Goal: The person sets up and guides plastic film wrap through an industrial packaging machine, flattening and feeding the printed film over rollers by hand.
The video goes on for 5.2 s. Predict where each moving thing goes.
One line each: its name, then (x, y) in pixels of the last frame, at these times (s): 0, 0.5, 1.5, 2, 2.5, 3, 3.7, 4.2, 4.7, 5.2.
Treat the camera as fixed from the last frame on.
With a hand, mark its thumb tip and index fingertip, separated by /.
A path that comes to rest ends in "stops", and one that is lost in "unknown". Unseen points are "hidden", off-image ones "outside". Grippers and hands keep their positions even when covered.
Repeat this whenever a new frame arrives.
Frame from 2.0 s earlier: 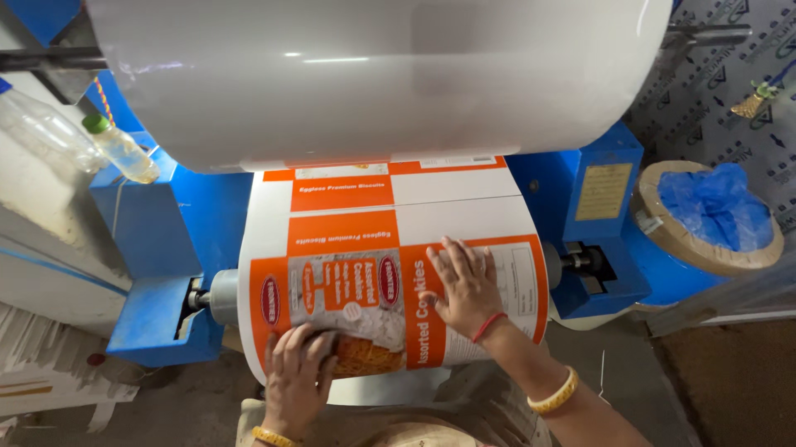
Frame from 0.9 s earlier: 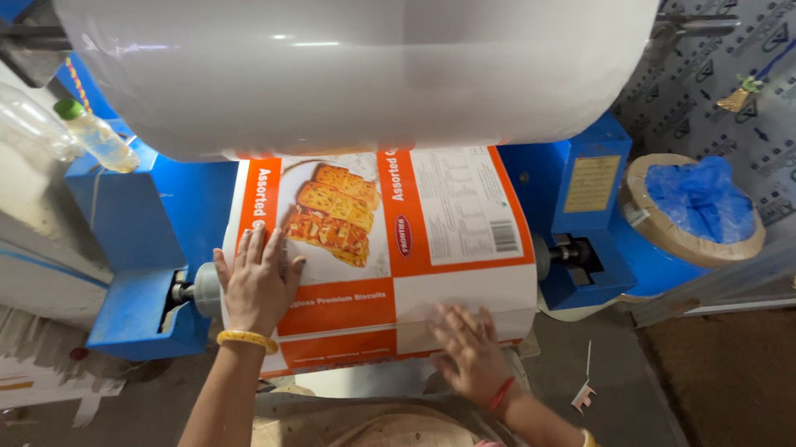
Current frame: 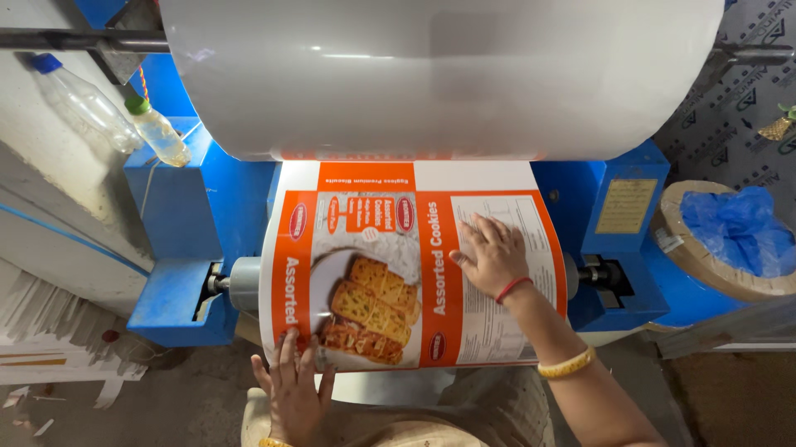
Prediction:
left hand: (331, 365)/(310, 335) (414, 325)/(406, 292) (318, 299)/(297, 266) (314, 353)/(298, 329) (379, 335)/(372, 305) (431, 279)/(425, 240) (325, 307)/(303, 270) (321, 353)/(305, 324) (400, 322)/(393, 286) (369, 262)/(353, 231)
right hand: (451, 255)/(461, 222) (454, 325)/(466, 280) (447, 321)/(452, 277) (436, 257)/(444, 222) (437, 323)/(444, 276) (450, 379)/(450, 339) (419, 294)/(422, 251) (420, 261)/(431, 221) (422, 338)/(432, 286) (439, 376)/(441, 338)

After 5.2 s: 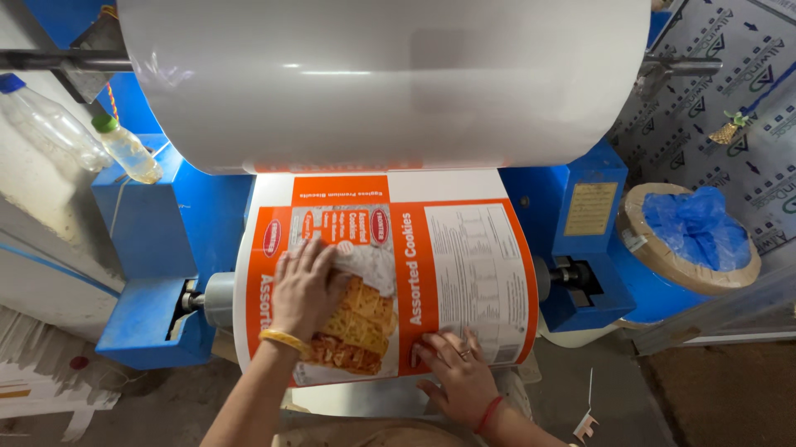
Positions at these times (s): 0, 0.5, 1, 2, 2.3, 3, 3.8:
left hand: (347, 274)/(330, 243) (305, 320)/(287, 289) (304, 375)/(290, 350) (383, 314)/(379, 279) (324, 296)/(310, 262) (299, 380)/(287, 353) (402, 326)/(402, 290)
right hand: (420, 384)/(421, 345) (409, 305)/(411, 265) (405, 263)/(415, 228) (424, 378)/(420, 343) (422, 371)/(420, 334) (401, 266)/(405, 233) (424, 316)/(435, 271)

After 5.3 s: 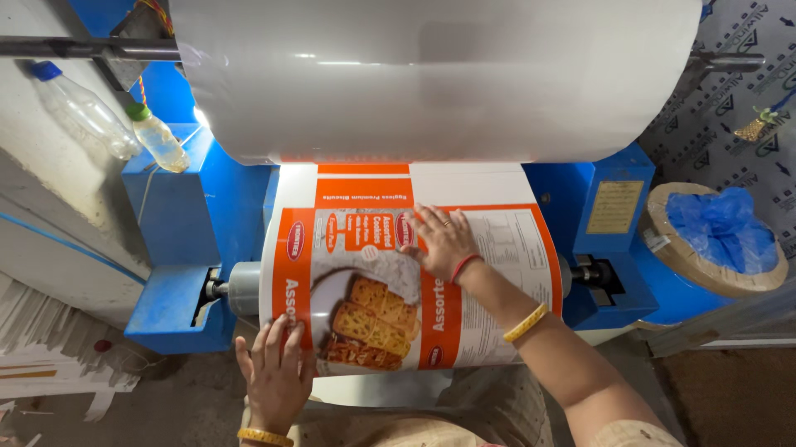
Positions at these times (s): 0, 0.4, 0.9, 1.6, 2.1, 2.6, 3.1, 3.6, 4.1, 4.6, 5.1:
left hand: (308, 349)/(296, 324) (320, 364)/(309, 340) (420, 321)/(417, 287) (339, 274)/(321, 240) (329, 337)/(308, 303) (317, 371)/(304, 345) (393, 341)/(390, 309) (413, 288)/(404, 252) (333, 296)/(320, 269) (331, 352)/(322, 332) (348, 351)/(345, 329)
right hand: (402, 249)/(408, 212) (450, 235)/(458, 209) (449, 306)/(465, 260) (466, 369)/(468, 332) (399, 314)/(396, 269) (436, 232)/(444, 204) (442, 300)/(456, 251) (457, 361)/(461, 316) (443, 352)/(440, 312) (385, 257)/(387, 222) (452, 248)/(462, 216)

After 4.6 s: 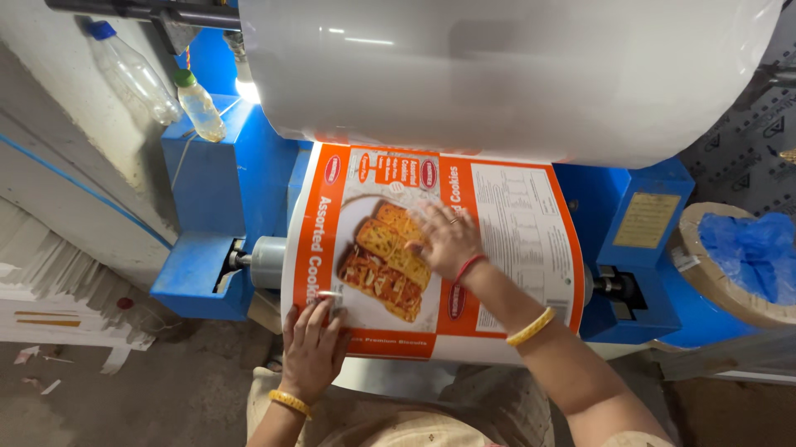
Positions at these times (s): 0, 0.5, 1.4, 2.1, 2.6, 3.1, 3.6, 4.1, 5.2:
left hand: (346, 334)/(339, 313) (363, 334)/(363, 313) (384, 254)/(372, 223) (345, 321)/(336, 292) (355, 327)/(349, 301) (448, 307)/(450, 272) (357, 268)/(344, 234) (324, 320)/(311, 297) (370, 329)/(367, 303)
right hand: (407, 247)/(411, 212) (474, 245)/(487, 214) (478, 354)/(488, 324) (424, 266)/(432, 225) (461, 257)/(475, 224) (465, 326)/(470, 283) (462, 371)/(467, 339) (413, 306)/(413, 262) (484, 280)/(498, 242)

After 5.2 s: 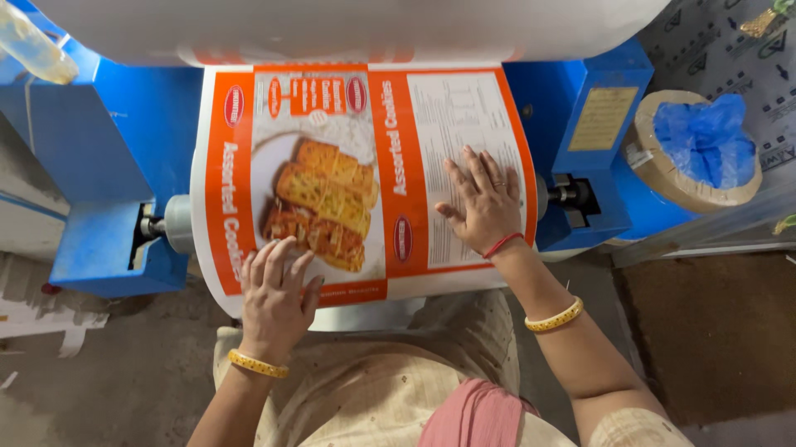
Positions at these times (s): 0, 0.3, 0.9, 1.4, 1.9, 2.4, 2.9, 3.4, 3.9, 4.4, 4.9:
left hand: (317, 278)/(309, 252) (315, 281)/(309, 256) (311, 279)/(305, 255) (384, 258)/(384, 218) (350, 193)/(334, 149) (268, 232)/(233, 194) (264, 266)/(233, 233) (348, 246)/(341, 206) (392, 213)/(391, 175) (272, 208)/(241, 173) (256, 268)/(228, 237)
right hand: (435, 207)/(447, 162) (433, 200)/(446, 157) (417, 192)/(427, 150) (409, 220)/(424, 176) (412, 266)/(426, 230) (357, 263)/(354, 206) (414, 185)/(433, 137) (459, 219)/(485, 172) (433, 254)/(444, 210) (392, 252)/(392, 210) (420, 159)/(426, 126)

